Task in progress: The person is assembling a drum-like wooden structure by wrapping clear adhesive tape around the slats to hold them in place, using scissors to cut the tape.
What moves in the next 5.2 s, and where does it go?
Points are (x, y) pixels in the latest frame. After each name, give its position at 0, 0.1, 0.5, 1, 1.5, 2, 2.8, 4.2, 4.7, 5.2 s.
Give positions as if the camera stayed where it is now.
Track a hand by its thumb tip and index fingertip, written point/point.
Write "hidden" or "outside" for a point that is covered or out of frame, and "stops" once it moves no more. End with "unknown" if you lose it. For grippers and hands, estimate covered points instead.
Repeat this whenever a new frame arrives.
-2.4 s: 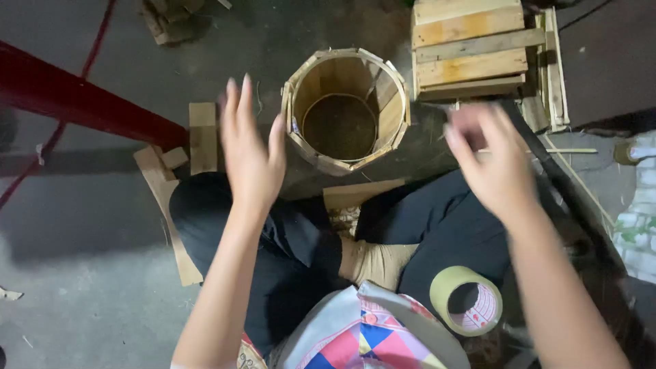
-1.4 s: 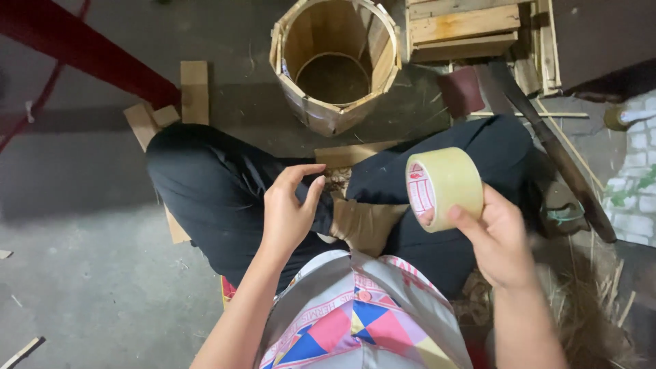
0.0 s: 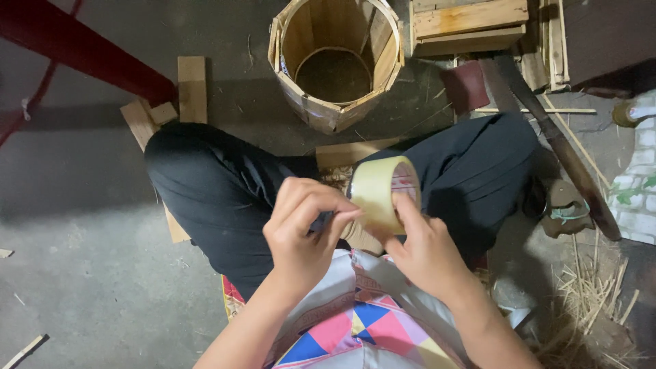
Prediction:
roll of clear tape: (385, 194) (390, 193) (382, 188) (365, 174) (366, 168) (387, 162) (386, 148) (378, 158) (382, 159) (383, 164)
left hand: (363, 203)/(357, 207) (348, 192)/(342, 198) (340, 185)/(328, 157) (155, 154)/(150, 158) (258, 70)/(257, 46) (281, 54)/(262, 23) (291, 91)/(289, 98) (351, 166)/(344, 168) (346, 179)/(351, 158) (344, 183)/(349, 169)
right hand: (373, 232)/(383, 208) (375, 228)/(389, 204) (369, 230)/(388, 211) (361, 219)/(372, 191) (362, 210)/(373, 186) (379, 204)/(390, 183) (366, 191)/(388, 176) (356, 202)/(378, 190) (362, 207)/(377, 187) (369, 208)/(380, 184)

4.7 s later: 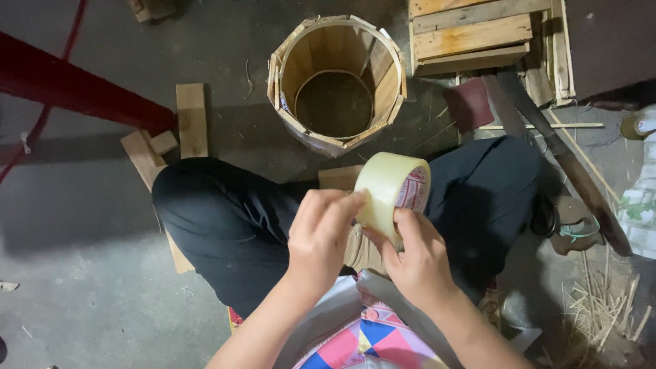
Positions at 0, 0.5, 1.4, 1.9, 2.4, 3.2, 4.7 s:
roll of clear tape: (393, 193) (394, 195) (361, 263) (362, 251) (372, 212) (370, 176) (368, 170)
left hand: (356, 211)/(361, 192) (354, 213)/(359, 201) (341, 248)/(343, 245) (331, 230)/(327, 227) (347, 136)/(342, 138) (351, 130)/(345, 130) (363, 137)/(359, 129)
right hand: (373, 233)/(388, 214) (379, 232)/(390, 209) (351, 309)/(360, 273) (372, 297)/(371, 281) (368, 245)/(366, 238) (359, 197)/(368, 201) (368, 192)/(377, 192)

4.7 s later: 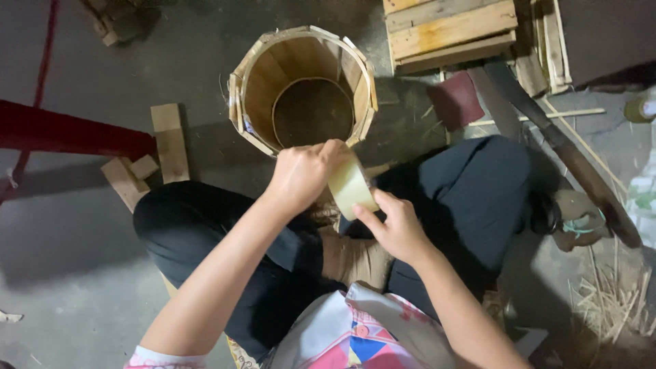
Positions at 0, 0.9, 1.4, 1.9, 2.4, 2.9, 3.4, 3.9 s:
roll of clear tape: (351, 188) (332, 202) (333, 200) (333, 206) (333, 209) (332, 209) stops
large dark-handled scissors: (542, 209) (542, 209) (546, 194) (567, 196) (550, 216) (553, 230) (579, 239) (474, 199)
left hand: (343, 155)/(338, 146) (331, 178)/(299, 114) (313, 213)/(293, 192) (324, 205)/(310, 182) (320, 205)/(313, 183) (317, 205)/(311, 183) (314, 205)/(307, 182) (311, 199)/(317, 180)
right hand: (352, 211)/(362, 208) (333, 234)/(347, 204) (539, 200)/(544, 203) (577, 202)/(560, 196) (557, 236)/(552, 222) (556, 238)/(560, 232) (573, 253)/(585, 246) (475, 222)/(502, 209)

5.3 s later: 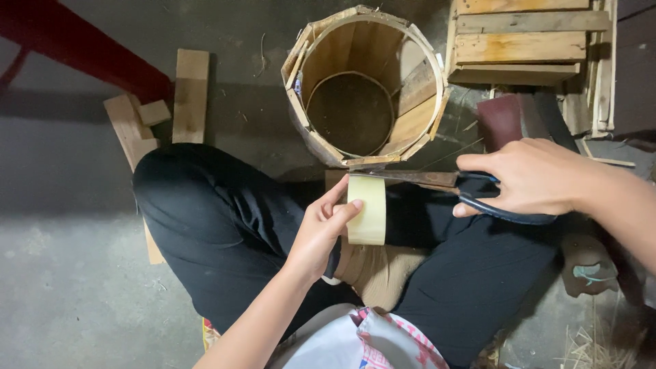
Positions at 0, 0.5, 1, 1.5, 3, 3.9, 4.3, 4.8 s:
roll of clear tape: (366, 209) (364, 209) (364, 208) (367, 215) (428, 245) (435, 230) (416, 217) (399, 240)
large dark-handled scissors: (451, 183) (444, 184) (442, 187) (437, 182) (548, 298) stops
wooden slat drum: (365, 87) (365, 87) (365, 87) (365, 87) (365, 87) (326, 87) stops
left hand: (358, 204)/(348, 179) (356, 205)/(348, 179) (356, 203)/(350, 176) (358, 207)/(362, 187) (357, 185)/(357, 148) (290, 184)/(316, 127) (373, 221)/(377, 189) (398, 242)/(409, 218)
right hand: (459, 217)/(485, 186) (450, 220)/(476, 182) (441, 218)/(463, 175) (435, 211)/(464, 170) (404, 285)/(417, 272) (409, 266)/(416, 250) (393, 256)/(402, 236) (380, 278)/(386, 253)

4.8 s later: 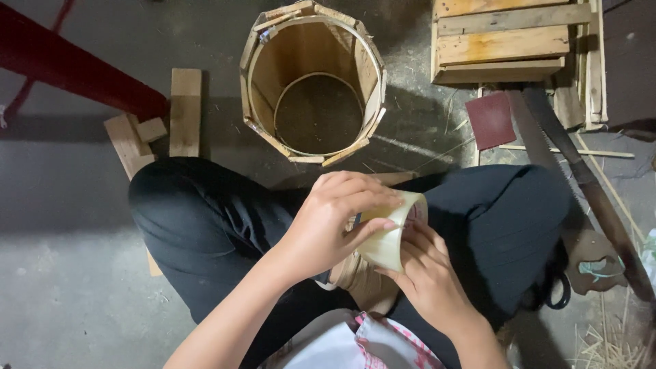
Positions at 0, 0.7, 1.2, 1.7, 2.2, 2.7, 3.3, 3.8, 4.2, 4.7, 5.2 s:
roll of clear tape: (394, 230) (375, 250) (375, 257) (395, 259) (367, 225) (363, 198) (362, 191) (357, 189) (360, 189) (356, 190) (362, 184)
left hand: (389, 229)/(398, 205) (363, 231)/(368, 218) (361, 226)/(359, 225) (339, 245)/(342, 244) (345, 159)/(340, 158) (338, 126)/(336, 127) (348, 149)/(347, 147) (346, 141)/(344, 140) (341, 159)/(343, 154) (349, 155)/(342, 151) (357, 163)/(336, 132)
right hand: (381, 270)/(385, 245) (369, 296)/(373, 278) (367, 306)/(378, 280) (385, 294)/(399, 282) (373, 257)/(375, 250) (358, 209)/(363, 222) (355, 196)/(358, 211) (357, 193)/(365, 213) (356, 201)/(360, 214) (347, 214)/(362, 213) (371, 208)/(384, 185)

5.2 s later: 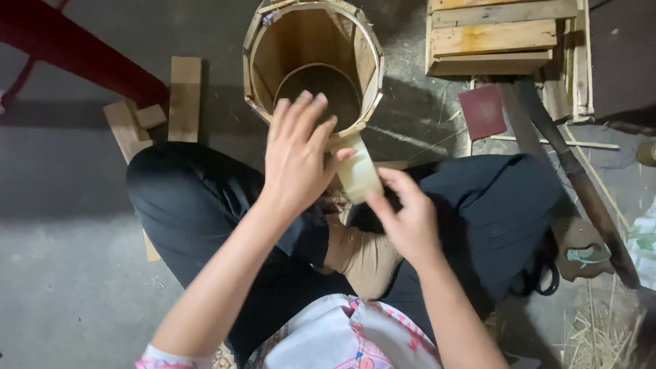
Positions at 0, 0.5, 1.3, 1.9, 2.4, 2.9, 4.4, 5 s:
roll of clear tape: (358, 171) (353, 172) (351, 168) (348, 172) (355, 180) (358, 184) (367, 227) (384, 209)
large dark-handled scissors: (541, 269) (545, 274) (547, 263) (589, 277) (554, 206) (452, 140) (501, 178) (561, 254)
left hand: (352, 150)/(333, 119) (352, 196)/(326, 176) (356, 192)/(353, 180) (347, 187)/(347, 183) (355, 196)/(355, 194) (358, 198)/(359, 196) (364, 240)/(367, 237) (385, 238)/(385, 226)
right hand: (366, 194)/(379, 172) (524, 278)/(540, 273) (538, 290)/(546, 276) (580, 282)/(575, 276) (571, 222)/(585, 204) (471, 169)/(489, 140) (515, 211)/(523, 174) (551, 245)/(559, 239)

